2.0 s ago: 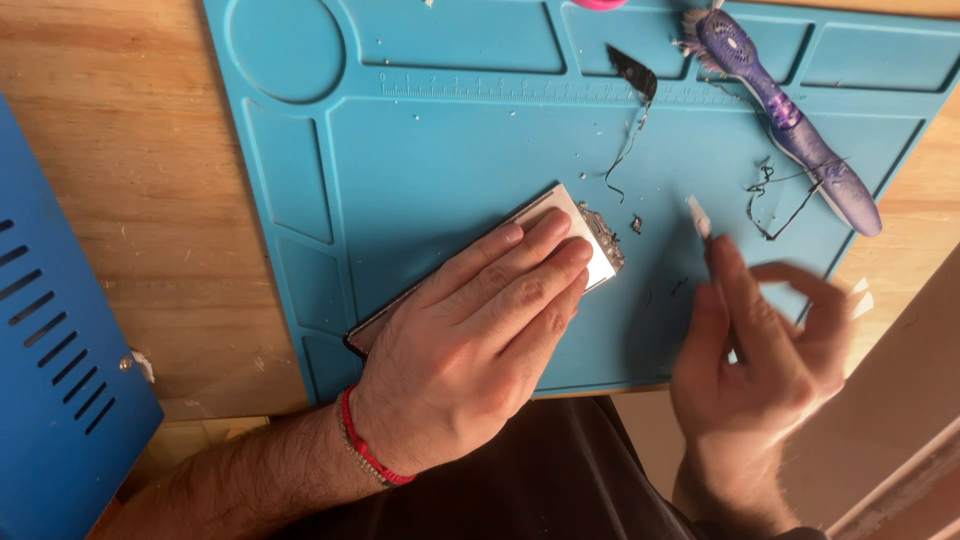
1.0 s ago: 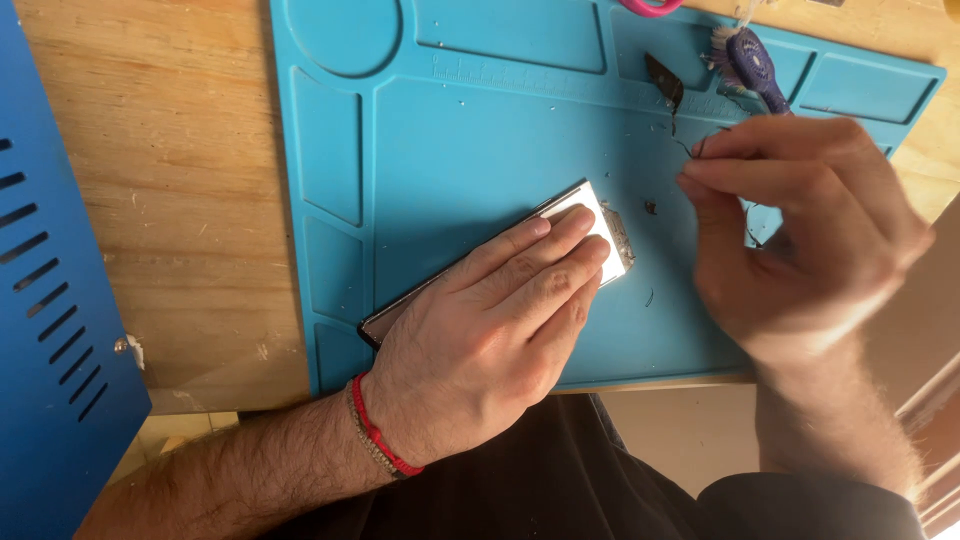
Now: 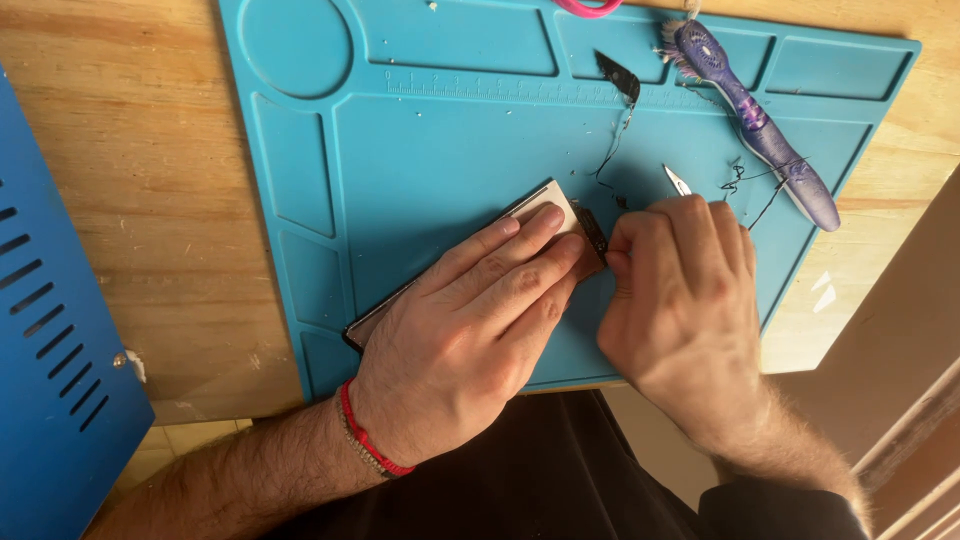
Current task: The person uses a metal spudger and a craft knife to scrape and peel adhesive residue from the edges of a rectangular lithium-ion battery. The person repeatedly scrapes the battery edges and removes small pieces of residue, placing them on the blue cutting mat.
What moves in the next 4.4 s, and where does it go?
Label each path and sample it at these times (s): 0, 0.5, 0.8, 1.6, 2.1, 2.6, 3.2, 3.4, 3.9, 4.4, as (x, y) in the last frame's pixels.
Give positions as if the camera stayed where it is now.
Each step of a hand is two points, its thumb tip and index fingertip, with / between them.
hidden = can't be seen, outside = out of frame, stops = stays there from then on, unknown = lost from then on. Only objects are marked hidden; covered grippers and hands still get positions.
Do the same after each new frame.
silver rectangular phone panel (battery): (477, 270) (477, 270) (477, 270) (477, 270) (477, 270) (477, 270) (492, 280) (490, 273) (486, 269) (469, 306)
long thin black adhesive strand: (754, 192) (754, 192) (754, 192) (754, 192) (754, 192) (698, 182) (632, 170) (329, 110) stops
left hand: (563, 287)/(584, 259) (561, 287)/(585, 261) (561, 291)/(585, 261) (550, 291)/(577, 264) (562, 304)/(544, 321) (618, 352)/(547, 354) (477, 383)/(411, 326) (457, 391)/(397, 307) (483, 356)/(395, 288) (491, 369)/(463, 298)
right hand: (654, 254)/(627, 256) (669, 252)/(626, 230) (642, 287)/(635, 284) (689, 183)/(637, 199) (678, 306)/(676, 296) (765, 220)/(739, 175) (669, 57)/(698, 53) (688, 131)/(663, 149) (538, 388)/(594, 273) (547, 411)/(550, 281)

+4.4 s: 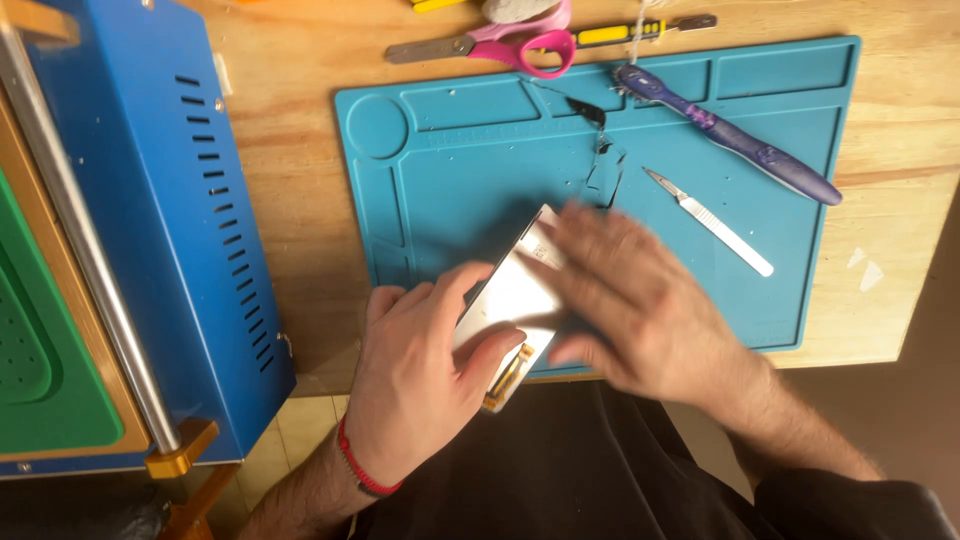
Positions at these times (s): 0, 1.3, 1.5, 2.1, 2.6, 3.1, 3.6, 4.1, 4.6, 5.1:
wide black adhesive scrap with tail: (586, 111) hidden hidden hidden hidden hidden (392, 140) (393, 156) stops
small black adhesive clump: (603, 147) (603, 147) (603, 147) (406, 123) (398, 135) (398, 135) hidden hidden hidden hidden
left hand: (516, 333)/(488, 277) (469, 327)/(445, 318) (466, 326)/(444, 319) (467, 325)/(446, 314) (464, 326)/(443, 313) (465, 325)/(442, 314) (465, 325)/(442, 311) (468, 322)/(443, 310) (477, 317)/(446, 309) (480, 319)/(448, 311)
right hand: (552, 351)/(541, 252) (511, 105)/(510, 101) (450, 155)/(456, 120) (399, 127)/(389, 118) (503, 123)/(509, 116) (558, 89)/(573, 117) (404, 122)/(378, 129) (531, 75)/(488, 97) (497, 120)/(505, 130) (407, 115)/(404, 136)

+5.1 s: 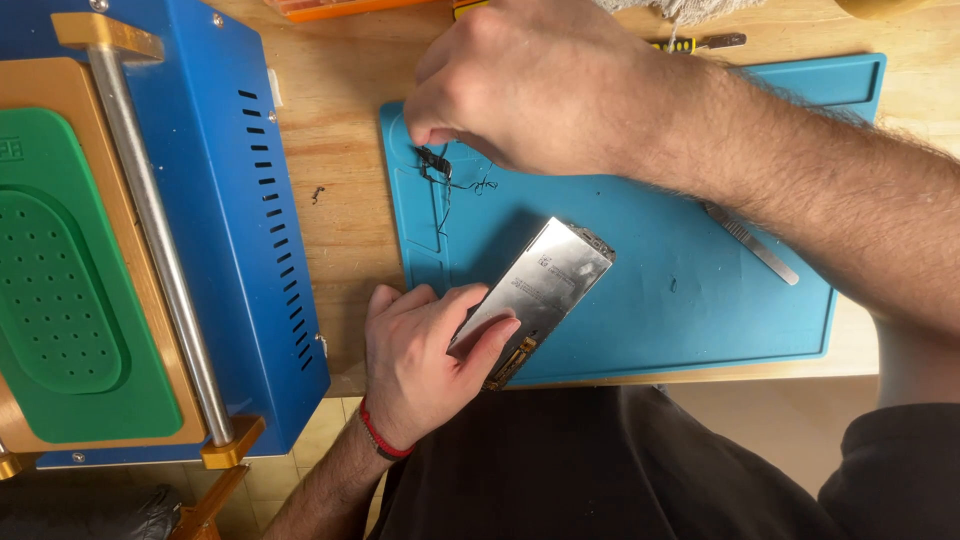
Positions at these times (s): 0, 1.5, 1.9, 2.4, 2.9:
silver rectangular phone panel (battery): (534, 300) (643, 227) (631, 227) (524, 291) (552, 316)
purple toothbrush: hidden (873, 188) (873, 188) (873, 188) (829, 104)
left hand: (516, 318)/(484, 310) (540, 304)/(544, 280) (544, 304)/(569, 308) (529, 277)/(515, 241) (565, 285)/(539, 298)
right hand: (453, 120)/(450, 139) (680, 226)/(656, 199) (667, 220)/(642, 196) (777, 193)/(817, 166) (803, 131)/(818, 116)

